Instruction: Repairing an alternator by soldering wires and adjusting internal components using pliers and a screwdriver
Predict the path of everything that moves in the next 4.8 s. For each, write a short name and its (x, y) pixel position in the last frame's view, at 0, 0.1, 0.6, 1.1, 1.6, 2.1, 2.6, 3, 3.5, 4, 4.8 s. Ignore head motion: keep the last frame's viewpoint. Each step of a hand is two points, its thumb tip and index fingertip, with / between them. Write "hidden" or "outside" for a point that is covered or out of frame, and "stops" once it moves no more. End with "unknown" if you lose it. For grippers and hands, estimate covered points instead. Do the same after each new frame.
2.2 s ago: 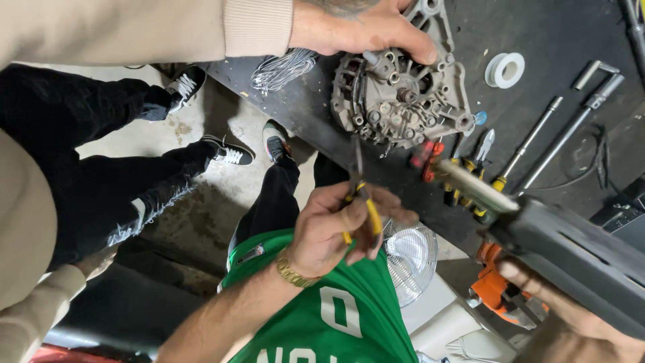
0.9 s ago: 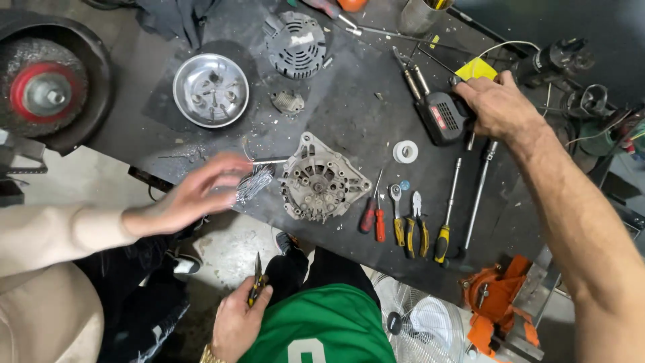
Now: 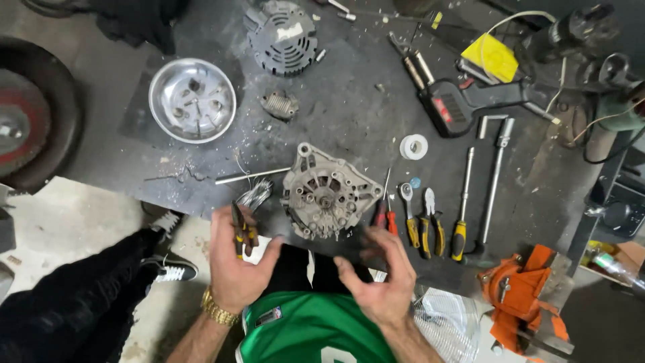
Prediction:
yellow needle-nose pliers: (241, 228) (249, 224) (261, 214) (324, 280) (376, 279) (381, 286) (371, 251) (375, 249) (375, 253) (380, 243) (381, 242)
gray metal alternator: (328, 196) (328, 196) (322, 186) (332, 162) (332, 162) (318, 164) (313, 170) (313, 172) stops
left hand: (279, 236)/(252, 210) (290, 236)/(257, 206) (303, 227)/(271, 198) (310, 302)/(321, 280) (317, 244)/(265, 160) (324, 226)/(286, 153) (331, 226)/(282, 155) (332, 222)/(275, 157) (334, 226)/(276, 158) (338, 236)/(279, 159) (334, 240)/(281, 157)
right hand: (339, 257)/(366, 230) (332, 254)/(366, 221) (325, 244)/(356, 226) (302, 278)/(310, 257) (364, 287)/(365, 277) (373, 294)/(386, 302) (360, 261)/(383, 272) (361, 257)/(390, 267) (367, 266)/(382, 271) (382, 255)/(397, 247) (375, 250)/(388, 255)

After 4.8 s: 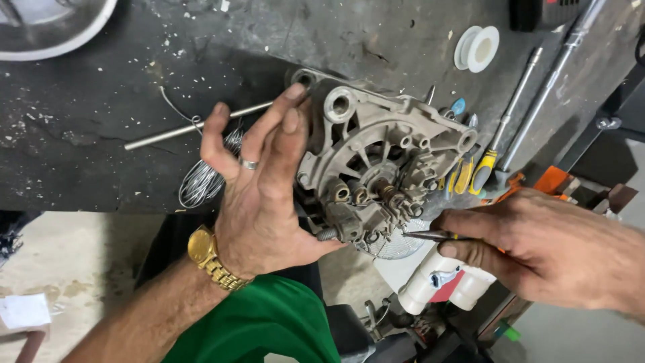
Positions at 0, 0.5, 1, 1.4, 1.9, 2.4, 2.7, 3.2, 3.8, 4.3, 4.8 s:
yellow needle-nose pliers: (448, 237) (449, 232) (448, 231) (449, 232) (453, 241) (441, 252) (388, 249) (372, 257) (357, 253) (354, 272) (354, 267)
gray metal alternator: (377, 161) (379, 164) (380, 165) (379, 165) (383, 164) (388, 168) (399, 173) (392, 168) (385, 167) (390, 172) (382, 163)
left hand: (379, 243)/(288, 117) (380, 238)/(292, 114) (380, 234)/(287, 107) (380, 234)/(286, 102) (369, 248)/(291, 99) (362, 237)/(307, 99) (361, 251)/(336, 88) (357, 236)/(340, 99) (367, 240)/(327, 121) (378, 242)/(329, 134) (376, 235)/(315, 124)
right hand: (446, 256)/(458, 253) (440, 251)/(465, 247) (436, 248)/(479, 244) (434, 250)/(474, 245) (440, 259)/(469, 260) (448, 271)/(429, 267) (417, 279)/(412, 259) (408, 297)/(389, 287) (399, 295)/(372, 293) (406, 315)/(388, 332) (411, 313)/(381, 333)

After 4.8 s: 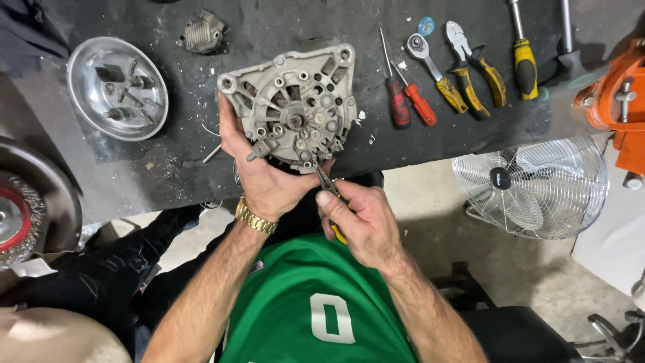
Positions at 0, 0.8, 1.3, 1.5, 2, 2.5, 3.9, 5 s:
yellow needle-nose pliers: (333, 193) (395, 150) outside outside stops
gray metal alternator: (291, 108) (293, 110) (304, 116) stops
yellow and black nut driver: (523, 51) (523, 51) (523, 51) (524, 51) (528, 48) (535, 29) (614, 117) (614, 60)
long steel socket: outside outside outside outside outside outside (596, 57) (543, 40)
steel socket: hidden hidden outside outside outside outside hidden (472, 113)
left hand: (332, 162)/(218, 102) (337, 171)/(220, 110) (248, 195)/(215, 172) (238, 184)/(207, 167) (188, 191)/(184, 186) (192, 188)/(171, 179) outside (501, 98)/(508, 92)
right hand: (320, 193)/(327, 220) (378, 154)/(399, 143) outside outside (537, 57)/(542, 39) (532, 27)/(550, 24) outside/(642, 114) (617, 57)/(636, 90)

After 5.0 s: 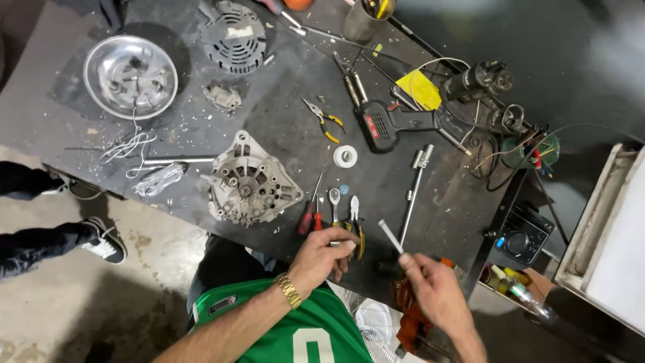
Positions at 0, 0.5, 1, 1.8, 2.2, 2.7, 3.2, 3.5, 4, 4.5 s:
yellow and black nut driver: (411, 264) (397, 283) (363, 296) (300, 356) (252, 320) (234, 288) (219, 262) (175, 179) (209, 271) (235, 289)
yellow-handled ratchet wrench: (335, 210) (335, 210) (335, 210) (335, 210) (335, 210) (335, 210) (335, 210) (335, 210) (372, 214) (313, 307)
long steel socket: (388, 233) (370, 237) stops
steel socket: (338, 243) (362, 258) (336, 283) (282, 336) hidden hidden hidden hidden hidden hidden
left hand: (354, 245)/(359, 245) (374, 268)/(375, 260) (346, 291)/(348, 287) (269, 334)/(270, 324) (228, 330)/(239, 321) unknown
right hand: (402, 257)/(405, 278) (390, 285)/(382, 291) (346, 293)/(342, 300) (296, 311)/(273, 289) (309, 300)/(306, 296) (278, 271)/(284, 278) (308, 321)/(316, 328) (332, 262)/(336, 254) (363, 220)/(362, 206) (313, 313)/(295, 319)

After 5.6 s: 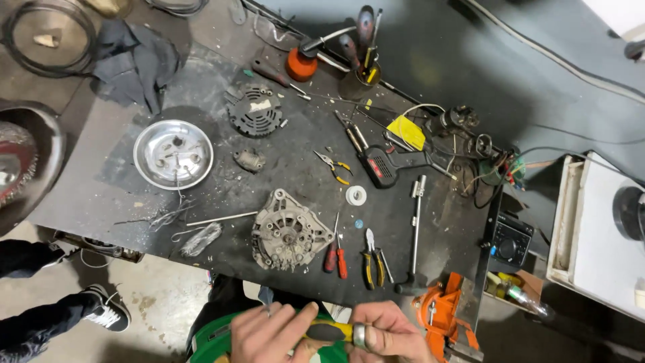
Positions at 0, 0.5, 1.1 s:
yellow and black nut driver: (322, 331) (349, 328) (326, 219)
yellow-handled ratchet wrench: (361, 336) (400, 345) (371, 229)
left hand: (311, 323)/(315, 308) (334, 332)/(338, 318) (268, 292)/(255, 195)
right hand: (363, 327)/(359, 344) (345, 346)/(345, 305) (311, 232)/(320, 211)

